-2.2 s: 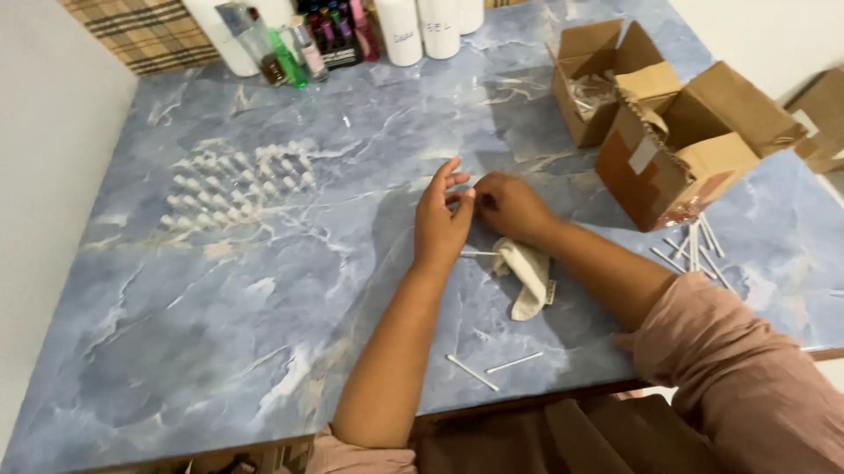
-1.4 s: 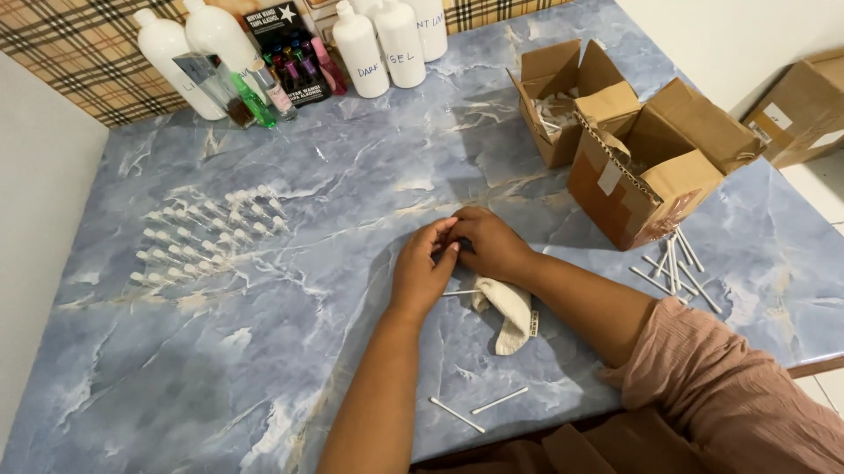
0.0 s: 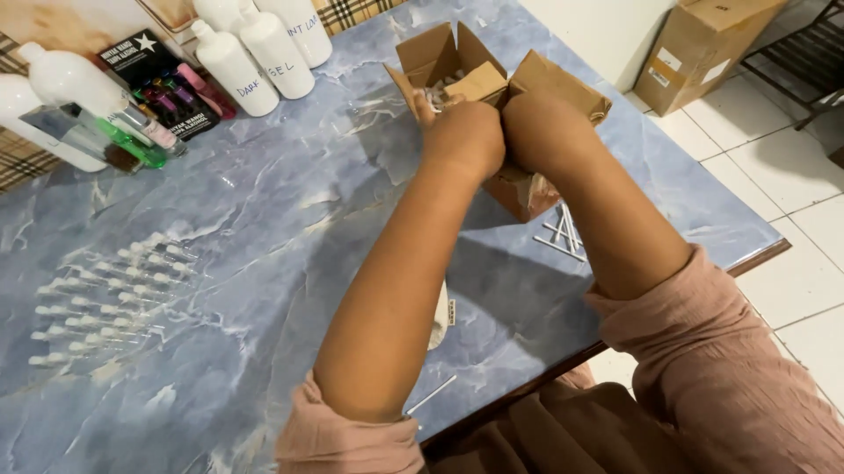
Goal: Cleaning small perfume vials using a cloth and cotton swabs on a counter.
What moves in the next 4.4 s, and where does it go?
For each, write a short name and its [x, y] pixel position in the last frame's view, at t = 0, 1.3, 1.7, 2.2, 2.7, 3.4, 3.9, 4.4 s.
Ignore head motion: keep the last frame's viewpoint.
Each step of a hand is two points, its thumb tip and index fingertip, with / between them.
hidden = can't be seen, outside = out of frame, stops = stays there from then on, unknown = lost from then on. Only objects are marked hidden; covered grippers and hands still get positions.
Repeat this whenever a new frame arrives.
small clear glass vial: hidden [483, 105] [368, 190] [342, 248] [343, 251] [334, 259] [343, 252] [347, 256]
left hand: [485, 151]/[495, 161] [475, 108]/[486, 94] [353, 193]/[347, 168] [345, 251]/[336, 237] [336, 256]/[330, 241] [333, 258]/[324, 238] [348, 261]/[326, 240] [350, 263]/[340, 252]
right hand: [515, 138]/[517, 151] [491, 111]/[492, 104] [365, 202]/[361, 188] [350, 254]/[346, 241] [351, 272]/[338, 243] [395, 268]/[391, 259] [360, 262]/[348, 247] [363, 258]/[351, 252]

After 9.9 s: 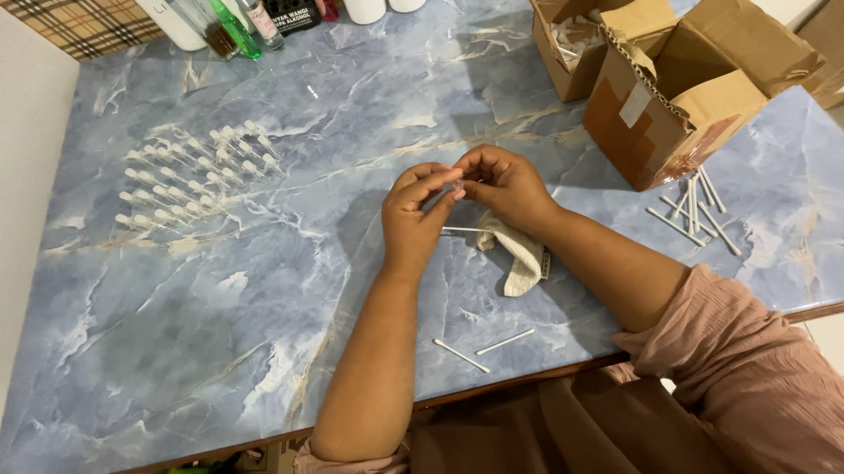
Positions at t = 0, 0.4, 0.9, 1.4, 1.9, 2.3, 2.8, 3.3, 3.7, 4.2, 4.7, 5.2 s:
small clear glass vial: [459, 182] [441, 173] [435, 169] [438, 170] [448, 177] [449, 177] [447, 176] [441, 174] [441, 173] hidden hidden hidden
cream cloth: [520, 255] [520, 255] [524, 257] [502, 184] [477, 191] [475, 202] [474, 202] [470, 200] stops
left hand: [466, 189]/[461, 170] [447, 178]/[442, 158] [439, 176]/[434, 153] [445, 178]/[438, 154] [457, 184]/[448, 159] [459, 186]/[451, 162] [455, 184]/[444, 163] [448, 182]/[439, 160] [447, 180]/[435, 156] [453, 182]/[445, 164] stops
right hand: [453, 188]/[453, 168] [468, 175]/[468, 164] [512, 233]/[499, 225] [504, 153]/[507, 142] [480, 158]/[484, 143] [456, 166]/[455, 154] [459, 168]/[459, 165] [455, 175]/[455, 163] [456, 179]/[460, 160] [460, 180]/[462, 164] [459, 184]/[461, 169] [459, 184]/[458, 174]

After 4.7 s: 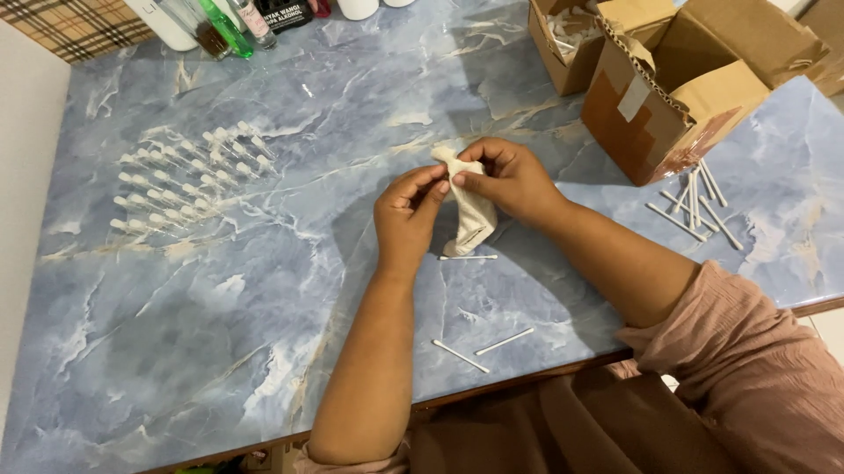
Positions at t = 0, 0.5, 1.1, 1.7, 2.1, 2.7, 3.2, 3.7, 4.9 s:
left hand: [449, 182]/[442, 166] [445, 178]/[444, 168] [448, 180]/[442, 165] [442, 175]/[439, 164] [441, 179]/[439, 165] [434, 176]/[433, 164] [432, 174]/[432, 163] [433, 175]/[426, 158] [438, 180]/[434, 163]

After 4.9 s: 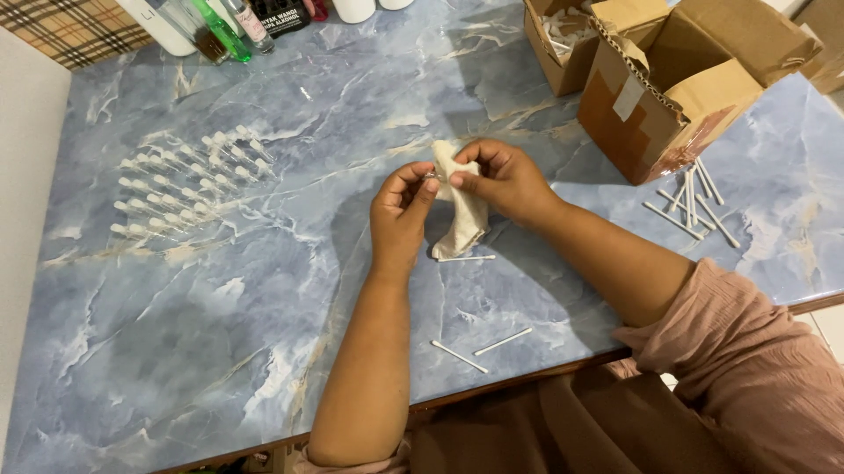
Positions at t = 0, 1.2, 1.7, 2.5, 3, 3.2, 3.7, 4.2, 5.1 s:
small clear glass vial: [431, 175] [415, 171] [418, 169] [422, 168] [421, 169] [420, 168] [416, 168] [387, 162] [424, 186]
cream cloth: [463, 201] [477, 192] [475, 218] [482, 237] stops
white cotton swab: [466, 258] [466, 258] [466, 258] [466, 258] [466, 258] [466, 258] [466, 258] [460, 230] [451, 185]
left hand: [435, 180]/[430, 164] [423, 174]/[416, 165] [426, 175]/[418, 159] [431, 176]/[423, 160] [428, 176]/[421, 160] [427, 176]/[421, 160] [422, 174]/[415, 159] [393, 169]/[384, 156] [441, 190]/[437, 172]
right hand: [450, 182]/[455, 166] [468, 160]/[472, 147] [474, 199]/[447, 179] [460, 246]/[451, 235] [459, 229]/[461, 226] [452, 231]/[450, 229] [448, 262]/[430, 250] [436, 264]/[431, 256] [465, 174]/[476, 180]

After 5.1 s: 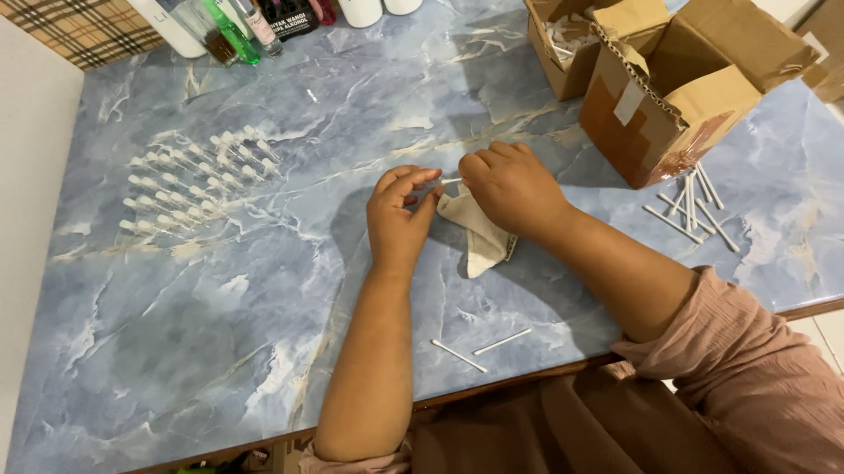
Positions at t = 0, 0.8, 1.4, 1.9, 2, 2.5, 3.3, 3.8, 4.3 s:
right hand: [466, 175]/[477, 180] [462, 186]/[461, 174] [470, 178]/[469, 183] [465, 185]/[468, 184] stops

